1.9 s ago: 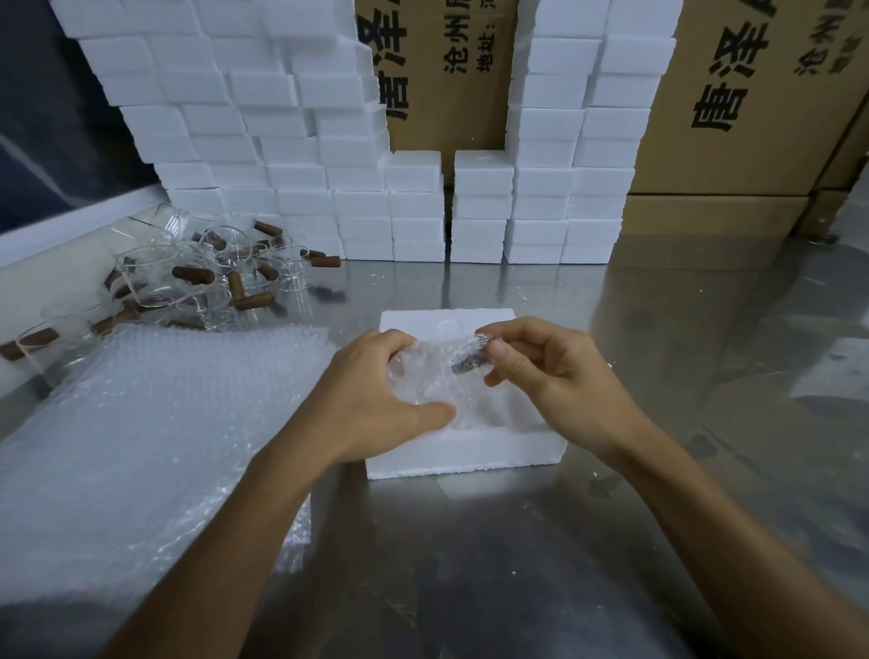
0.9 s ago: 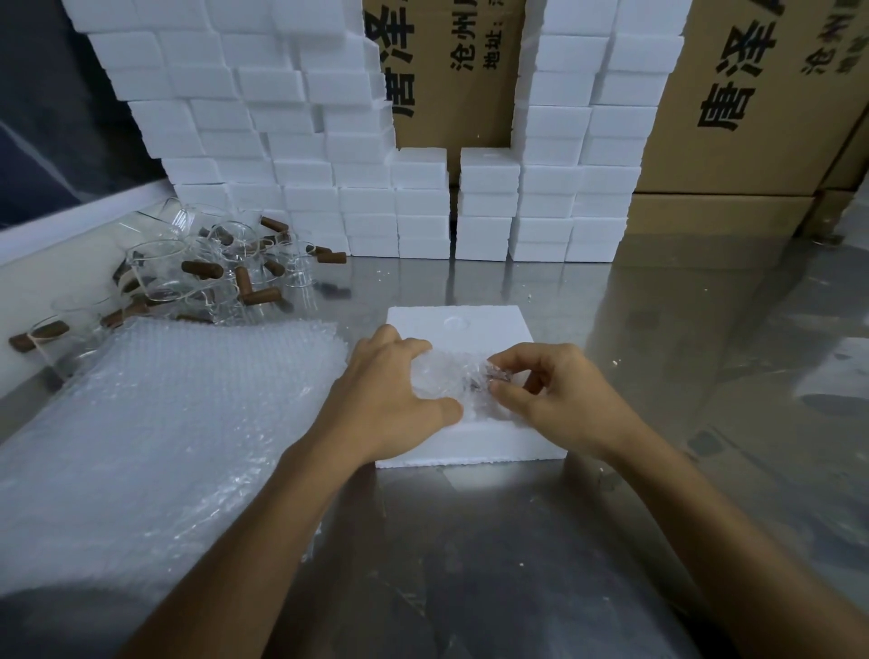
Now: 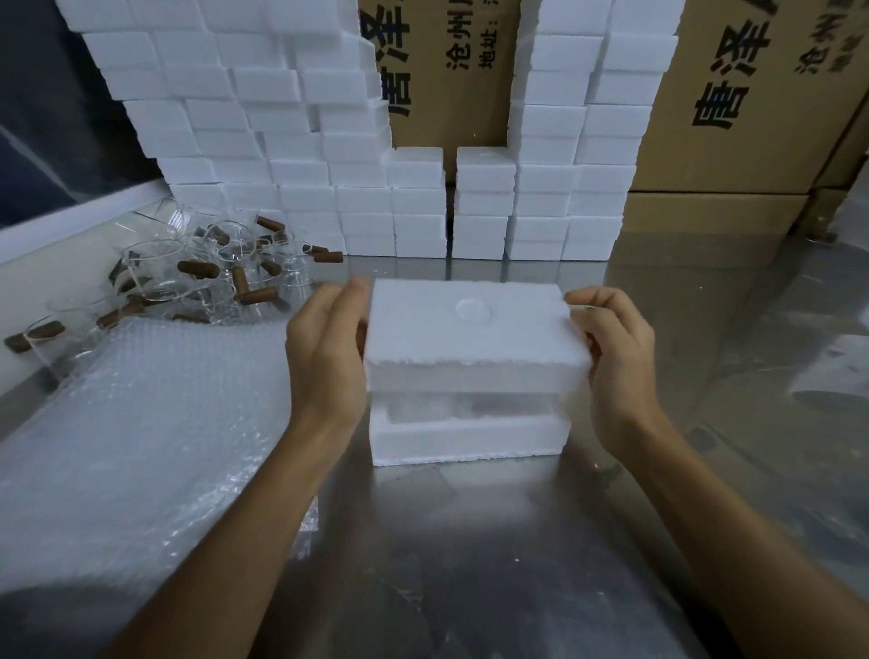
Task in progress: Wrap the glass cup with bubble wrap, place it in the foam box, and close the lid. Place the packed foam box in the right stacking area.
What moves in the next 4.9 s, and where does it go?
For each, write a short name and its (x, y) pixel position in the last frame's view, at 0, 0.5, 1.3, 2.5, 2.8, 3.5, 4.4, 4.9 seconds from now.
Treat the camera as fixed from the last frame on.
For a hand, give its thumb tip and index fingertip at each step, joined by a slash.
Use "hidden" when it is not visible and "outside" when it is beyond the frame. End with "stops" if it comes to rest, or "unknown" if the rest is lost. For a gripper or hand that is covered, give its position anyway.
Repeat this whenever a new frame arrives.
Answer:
white foam box base: (468, 429) (468, 429) (468, 429) (468, 429) (465, 442) (443, 357) (466, 160) (468, 157)
white foam box lid: (474, 333) (473, 360) (466, 369) (468, 373) (467, 372) (455, 308) (472, 111) (477, 121)
left hand: (360, 280)/(371, 328) (393, 335)/(359, 359) (390, 325)/(377, 348) (392, 333)/(373, 356) (389, 333)/(377, 352) (457, 298)/(394, 321) (444, 353)/(434, 375) (452, 363)/(444, 354)
right hand: (575, 314)/(563, 308) (559, 336)/(557, 331) (537, 339)/(516, 328) (526, 422)/(517, 331) (526, 435)/(513, 330) (481, 383)/(527, 283) (477, 187)/(499, 104) (485, 165)/(492, 106)

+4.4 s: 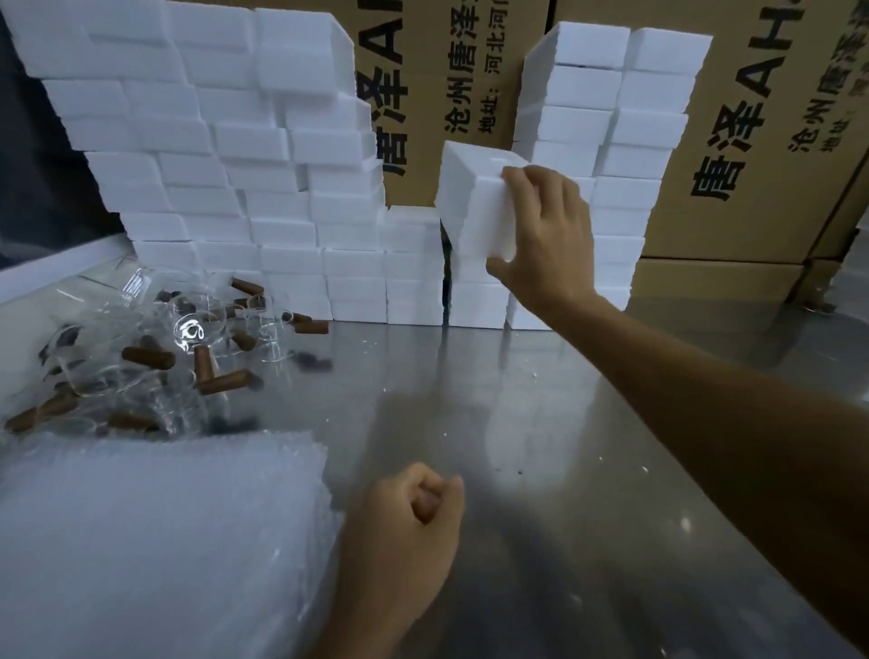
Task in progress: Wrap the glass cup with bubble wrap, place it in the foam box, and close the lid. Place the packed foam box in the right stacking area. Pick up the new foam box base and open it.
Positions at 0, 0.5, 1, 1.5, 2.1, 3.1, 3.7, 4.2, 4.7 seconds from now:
white foam box base: (478, 239) (472, 226) (488, 217) stops
white foam box base: (414, 266) (414, 266) (414, 266) (414, 266) (414, 244) (481, 520) (507, 580) (483, 576) (483, 576)
white foam box lid: (411, 231) (411, 231) (411, 231) (411, 231) (414, 212) (471, 452) (479, 448) (479, 465) (450, 455)
left hand: (454, 476)/(441, 500) (465, 491)/(453, 475) (467, 493)/(451, 470) (459, 499)/(443, 474) (457, 478)/(445, 485) (380, 443)/(370, 446) (423, 456)/(417, 455) (421, 457)/(397, 455) (416, 449)/(407, 428)
right hand: (485, 262)/(512, 178) (488, 232)/(496, 173) (459, 225)/(470, 173) (420, 275)/(414, 213) (424, 268)/(429, 205) (551, 502)/(549, 417) (541, 464)/(538, 402) (541, 464)/(539, 441) (474, 444)/(490, 427)

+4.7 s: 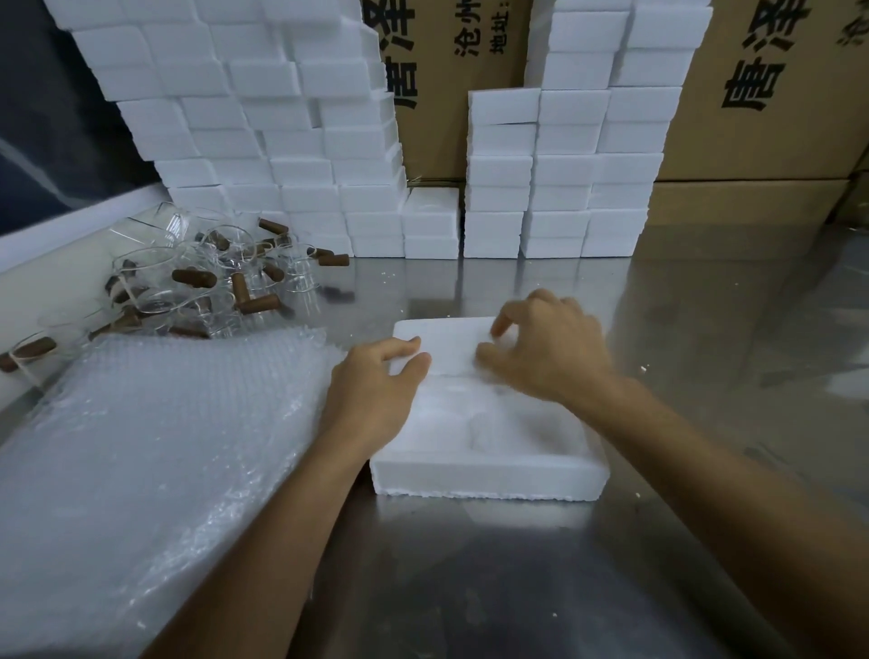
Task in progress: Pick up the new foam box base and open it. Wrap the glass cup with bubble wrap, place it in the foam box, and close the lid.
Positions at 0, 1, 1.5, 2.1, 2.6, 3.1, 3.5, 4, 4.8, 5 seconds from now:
white foam box lid: (455, 345) (461, 359) (466, 369) stops
glass cup with wooden handle: (152, 277) (152, 277) (150, 279) (320, 267) (446, 303) (451, 319) (460, 325) (470, 314) (545, 272) (547, 286)
bubble wrap bag: (160, 465) (160, 465) (160, 465) (160, 465) (160, 465) (160, 465) (160, 465) (173, 424) (261, 307) (283, 311)
left hand: (427, 348)/(420, 334) (400, 369)/(397, 379) unknown
right hand: (480, 344)/(496, 332) (211, 313)/(239, 273) (181, 272)/(201, 268) (365, 276)/(378, 294) (513, 302)/(511, 310) (486, 372)/(491, 263) (466, 364)/(492, 272) (470, 357)/(505, 270) (515, 316)/(581, 265) (513, 335)/(574, 314)

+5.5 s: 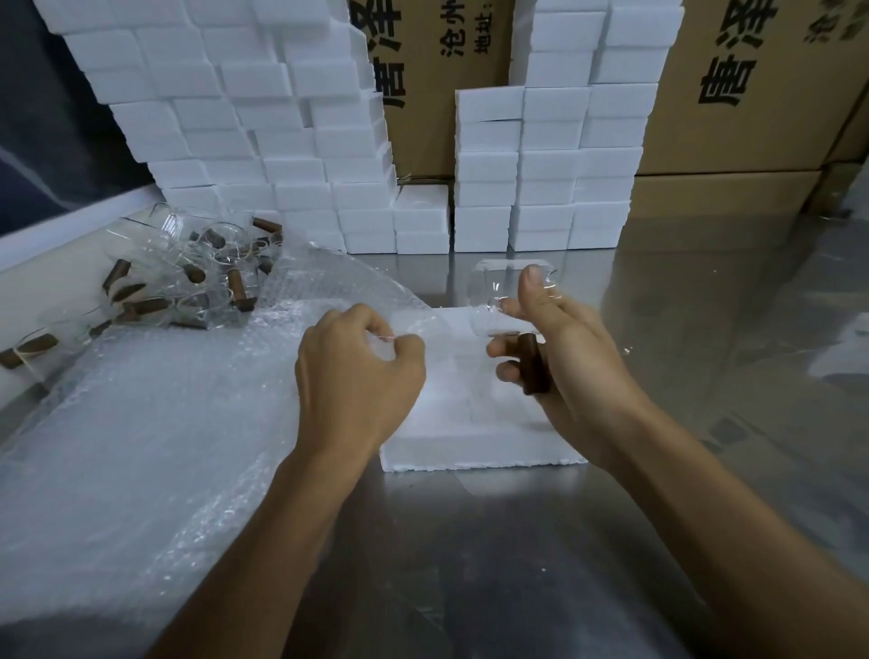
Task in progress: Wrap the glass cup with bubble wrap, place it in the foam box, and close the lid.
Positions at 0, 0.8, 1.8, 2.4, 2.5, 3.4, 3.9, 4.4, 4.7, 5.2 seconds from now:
glass cup with wooden handle: (511, 299) (490, 284) (460, 318) (482, 334) (484, 338) (474, 316) (482, 286) (492, 279) (496, 261) (468, 283)
bubble wrap bag: (333, 299) (363, 284) (355, 298) (367, 299) (367, 294) (401, 300) (431, 284) (452, 284) (487, 271) (479, 311)
left hand: (398, 333)/(392, 340) (394, 300)/(402, 293) (431, 355)/(424, 287) (437, 384)/(459, 243) (437, 387)/(470, 242) (497, 421)/(572, 287) (574, 416)/(589, 324) (526, 380)/(575, 361) (551, 401)/(594, 391) (379, 267)/(368, 246)
right hand: (524, 263)/(496, 306) (541, 251)/(514, 327) (512, 264)/(479, 316) (498, 301)/(448, 320) (495, 305)/(448, 323) (473, 330)/(460, 333) (497, 334)/(479, 305) (540, 317)/(529, 307) (541, 301)/(517, 286) (546, 310)/(510, 292)

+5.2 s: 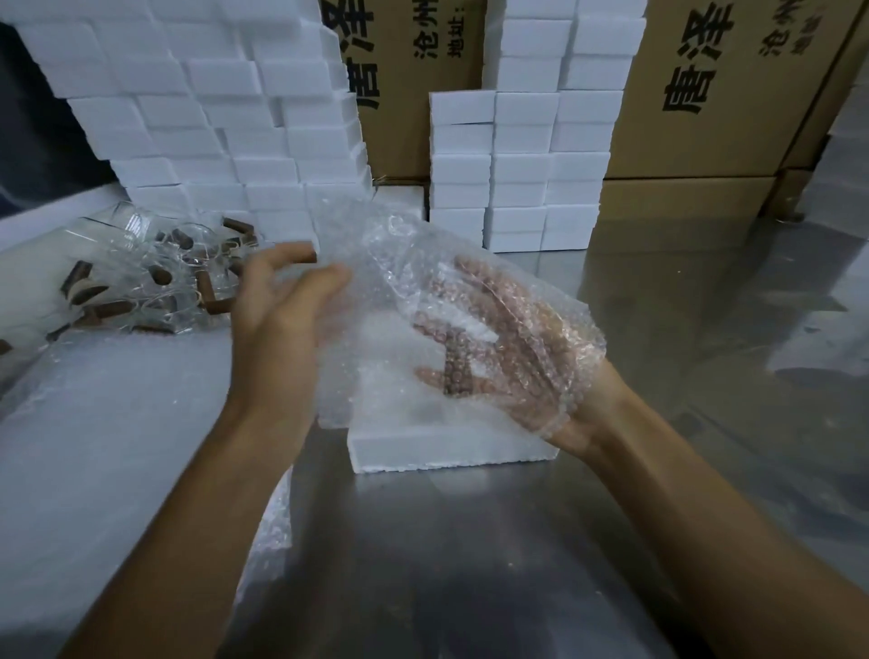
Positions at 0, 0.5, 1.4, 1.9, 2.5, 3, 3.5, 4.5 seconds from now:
glass cup with wooden handle: (432, 285) (407, 310) (345, 310) (343, 310) (358, 300) (368, 302) (422, 319) (388, 363)
bubble wrap bag: (441, 312) (445, 334) (404, 310) (406, 303) (435, 283) (418, 254) (459, 249) (395, 335)
left hand: (344, 270)/(333, 248) (423, 326)/(403, 298) (374, 277)/(356, 276) (361, 278)/(353, 278) (370, 297)/(373, 282) (368, 281)/(373, 262) (428, 310)/(414, 289) (352, 265)/(378, 275)
right hand: (508, 311)/(473, 293) (448, 343)/(426, 315) (602, 218)/(503, 211) (525, 237)/(503, 257) (503, 277)/(512, 276) (440, 302)/(420, 310) (476, 285)/(491, 289) (442, 319)/(450, 264)

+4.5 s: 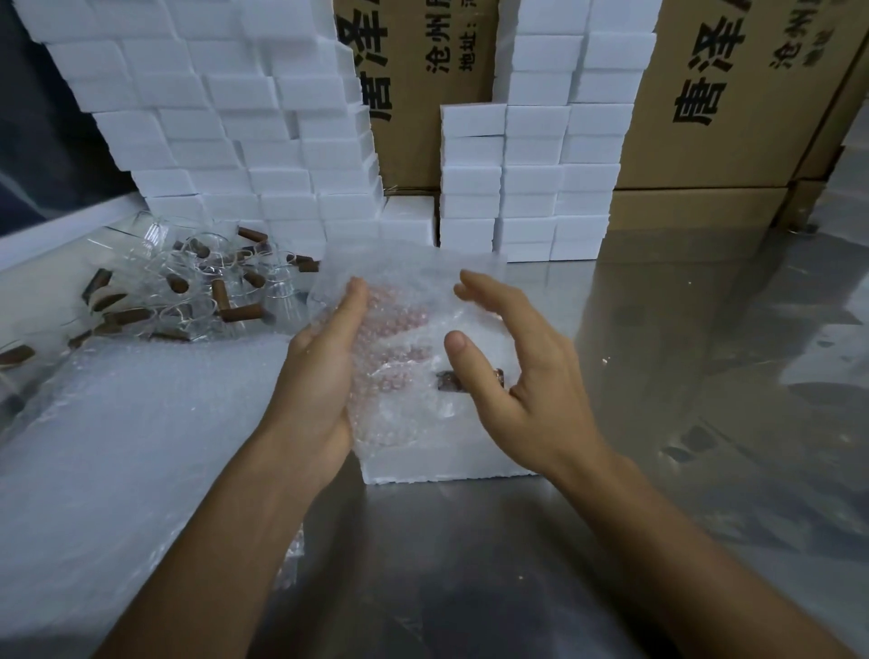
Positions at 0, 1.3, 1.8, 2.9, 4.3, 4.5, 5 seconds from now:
glass cup with wooden handle: (401, 374) (444, 368) (463, 385) (435, 360) (405, 370) (419, 376) (424, 372)
bubble wrap bag: (407, 347) (442, 352) (463, 391) (445, 347) (411, 368) (423, 373) (431, 369)
left hand: (367, 278)/(392, 287) (404, 323)/(406, 296) (517, 434)/(489, 409) (464, 346)/(431, 331) (466, 402)/(422, 324) (475, 418)/(434, 337) (394, 273)/(421, 328)
right hand: (455, 333)/(463, 278) (492, 311)/(540, 381) (515, 303)/(531, 384) (479, 315)/(458, 331) (403, 379)/(434, 422) (406, 384)/(450, 433) (395, 420)/(417, 338)

